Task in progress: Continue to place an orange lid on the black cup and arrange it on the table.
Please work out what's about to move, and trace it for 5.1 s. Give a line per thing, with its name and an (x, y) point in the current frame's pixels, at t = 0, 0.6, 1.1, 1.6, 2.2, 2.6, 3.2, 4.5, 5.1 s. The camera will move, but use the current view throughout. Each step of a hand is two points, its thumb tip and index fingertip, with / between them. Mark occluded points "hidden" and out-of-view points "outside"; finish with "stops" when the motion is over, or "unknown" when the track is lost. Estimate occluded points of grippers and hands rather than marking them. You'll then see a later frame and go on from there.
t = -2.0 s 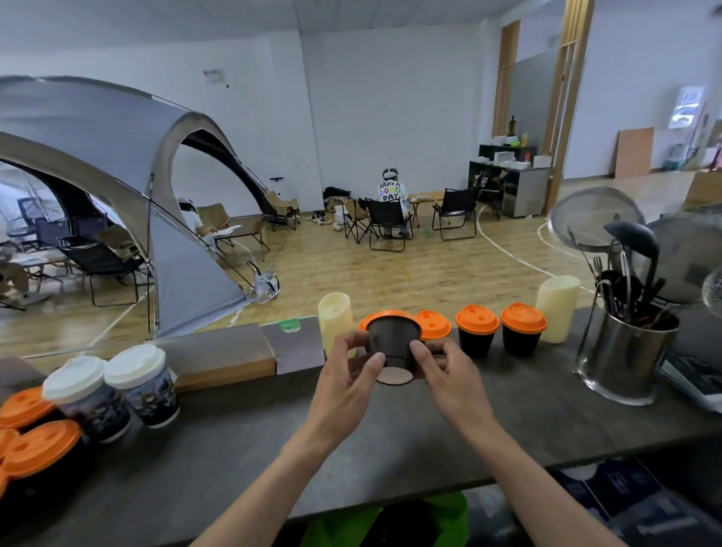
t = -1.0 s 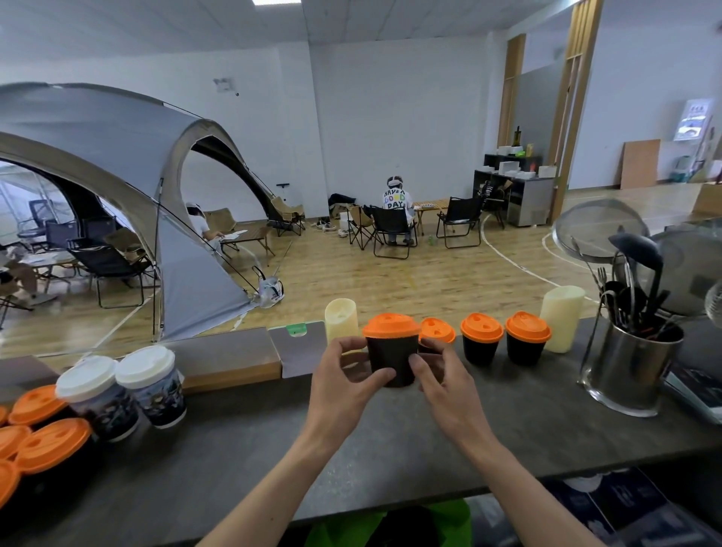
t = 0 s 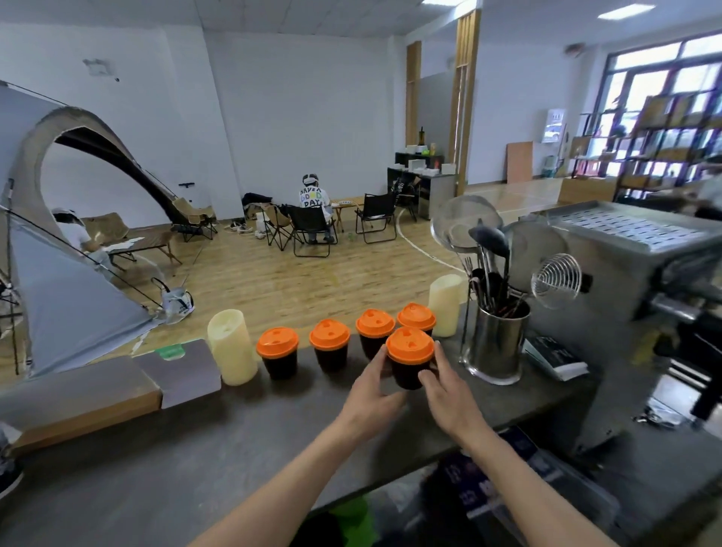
black cup with orange lid: (410, 356) (439, 360) stops
black cup with orange lid: outside outside outside outside outside outside (129, 430) (263, 410) (255, 417)
left hand: (409, 399)/(400, 342) (440, 392)/(437, 347) (301, 408)/(293, 370) outside outside outside (119, 447)/(114, 408) (258, 419)/(248, 375) (251, 444)/(243, 392)
right hand: (423, 372)/(435, 339) (453, 369)/(461, 341) (323, 382)/(320, 364) outside outside outside (153, 444)/(144, 405) (279, 426)/(272, 379) (272, 424)/(244, 378)

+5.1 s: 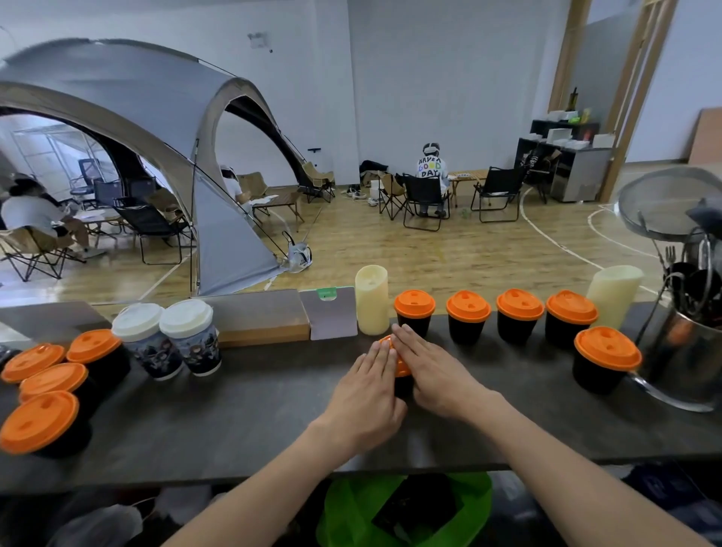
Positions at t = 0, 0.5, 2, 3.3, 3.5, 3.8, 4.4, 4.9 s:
black cup with orange lid: (398, 367) (398, 365) (405, 336) (544, 358) (536, 358) stops
black cup with orange lid: (46, 429) (46, 429) (46, 429) (46, 429) (46, 429) (46, 429) (72, 418) (137, 396)
left hand: (399, 390)/(393, 342) (369, 386)/(361, 339) (394, 348)/(380, 336) (533, 386)/(517, 333) (500, 377)/(494, 334) (360, 370)/(356, 333) (45, 432)/(8, 396) (112, 415)/(89, 380)
right hand: (413, 378)/(391, 330) (406, 388)/(421, 343) (425, 343)/(430, 334) (570, 377)/(579, 336) (553, 360)/(552, 341) (405, 361)/(403, 344) (64, 445)/(78, 382) (119, 418)/(130, 368)

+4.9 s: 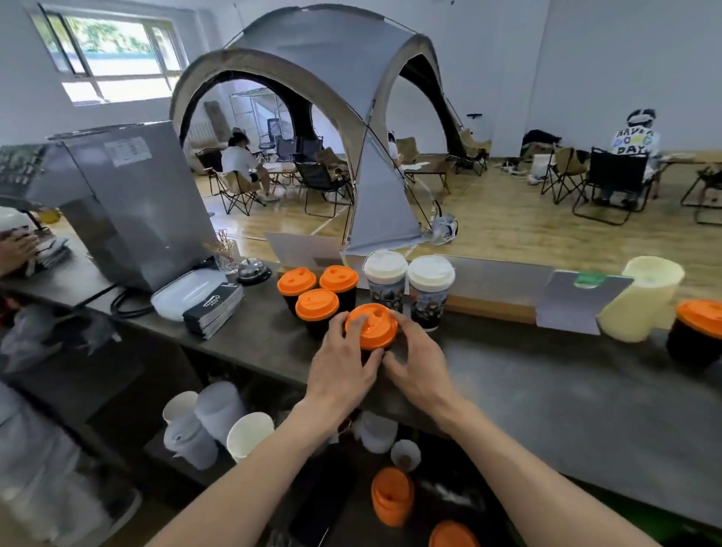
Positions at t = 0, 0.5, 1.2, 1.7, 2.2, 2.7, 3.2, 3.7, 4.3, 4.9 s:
black cup with orange lid: (371, 334) (680, 377) (691, 391) (675, 386) (671, 386) (676, 376) (720, 318) (714, 307) (712, 321) (720, 336)
left hand: (382, 349)/(363, 312) (665, 390)/(642, 341) (673, 407)/(670, 346) (627, 364)/(641, 319) (662, 390)/(658, 339) (645, 384)/(648, 330) (717, 333)/(691, 288) (700, 321)/(674, 298) (721, 329)/(680, 316) outside/(694, 312)
right hand: (385, 353)/(393, 310) (672, 390)/(676, 349) (677, 415)/(686, 351) (690, 395)/(704, 343) (665, 410)/(663, 337) (674, 396)/(703, 360) outside outside outside outside

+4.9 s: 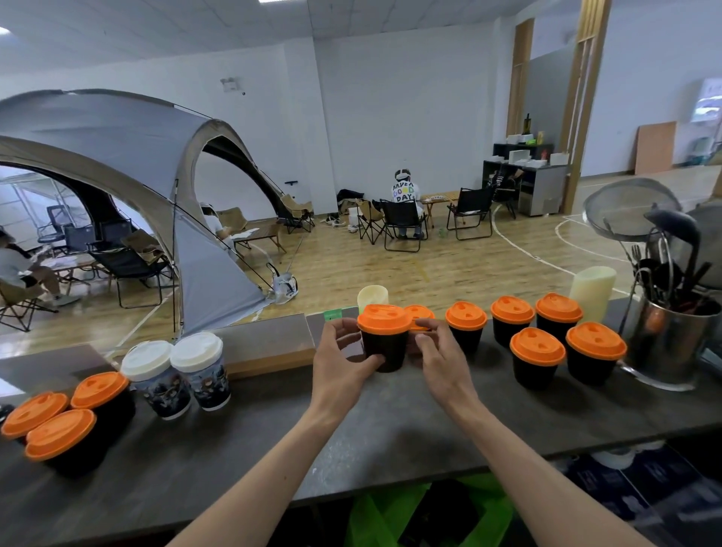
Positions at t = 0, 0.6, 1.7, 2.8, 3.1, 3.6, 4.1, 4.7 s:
black cup with orange lid: (385, 336) (477, 357) hidden (484, 361) stops
black cup with orange lid: (67, 443) (67, 443) (67, 443) (214, 410) (338, 384) (370, 391) (373, 394) (360, 393)
left hand: (383, 359)/(358, 326) (478, 369)/(466, 336) (172, 436)/(161, 400) (207, 426)/(195, 388) (334, 397)/(323, 361) (368, 405)/(355, 357) (379, 420)/(367, 366) (351, 422)/(346, 362)
right hand: (420, 334)/(413, 321) (497, 379)/(501, 344) (216, 430)/(212, 398) (227, 434)/(231, 392) (359, 409)/(355, 373) (395, 407)/(389, 369) (375, 387)/(367, 357) (366, 379)/(364, 340)

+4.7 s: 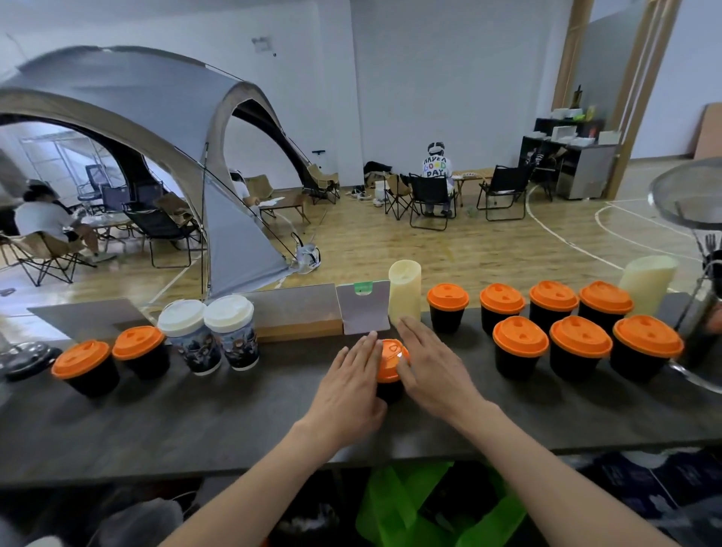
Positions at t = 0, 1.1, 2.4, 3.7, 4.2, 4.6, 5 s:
black cup with orange lid: (390, 368) (395, 324) (393, 320) (454, 336) (456, 343) stops
left hand: (380, 396)/(379, 335) (388, 339)/(374, 321) (382, 329)/(371, 314) (448, 354)/(436, 316) (447, 360)/(438, 322) (397, 366)/(389, 322) (181, 400)/(172, 366)
right hand: (398, 354)/(399, 316) (413, 317)/(427, 319) (417, 317)/(419, 312) (468, 351)/(471, 333) (476, 360)/(473, 339) (431, 342)/(429, 328) (217, 396)/(209, 375)

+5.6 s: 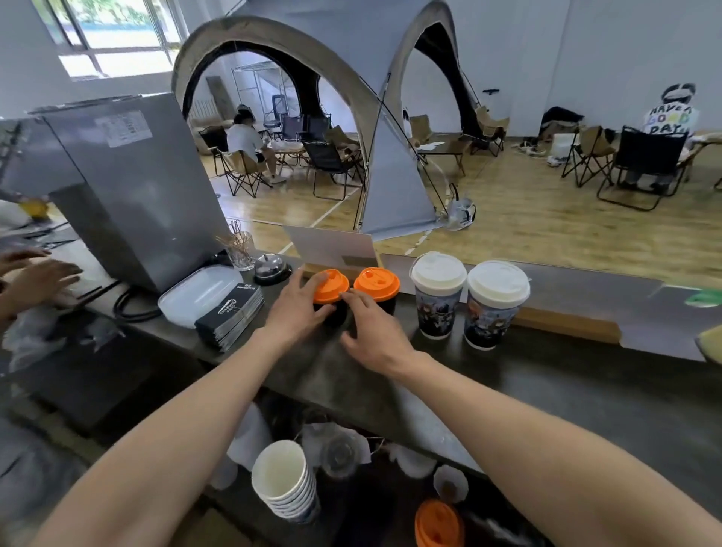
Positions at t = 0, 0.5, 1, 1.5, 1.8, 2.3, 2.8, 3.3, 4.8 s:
black cup with orange lid: (329, 294) (369, 329) outside outside outside outside outside outside outside
left hand: (333, 308)/(325, 272) (380, 348)/(364, 306) outside outside outside outside outside outside outside
right hand: (342, 333)/(343, 289) (389, 357)/(389, 309) outside outside outside outside outside outside outside

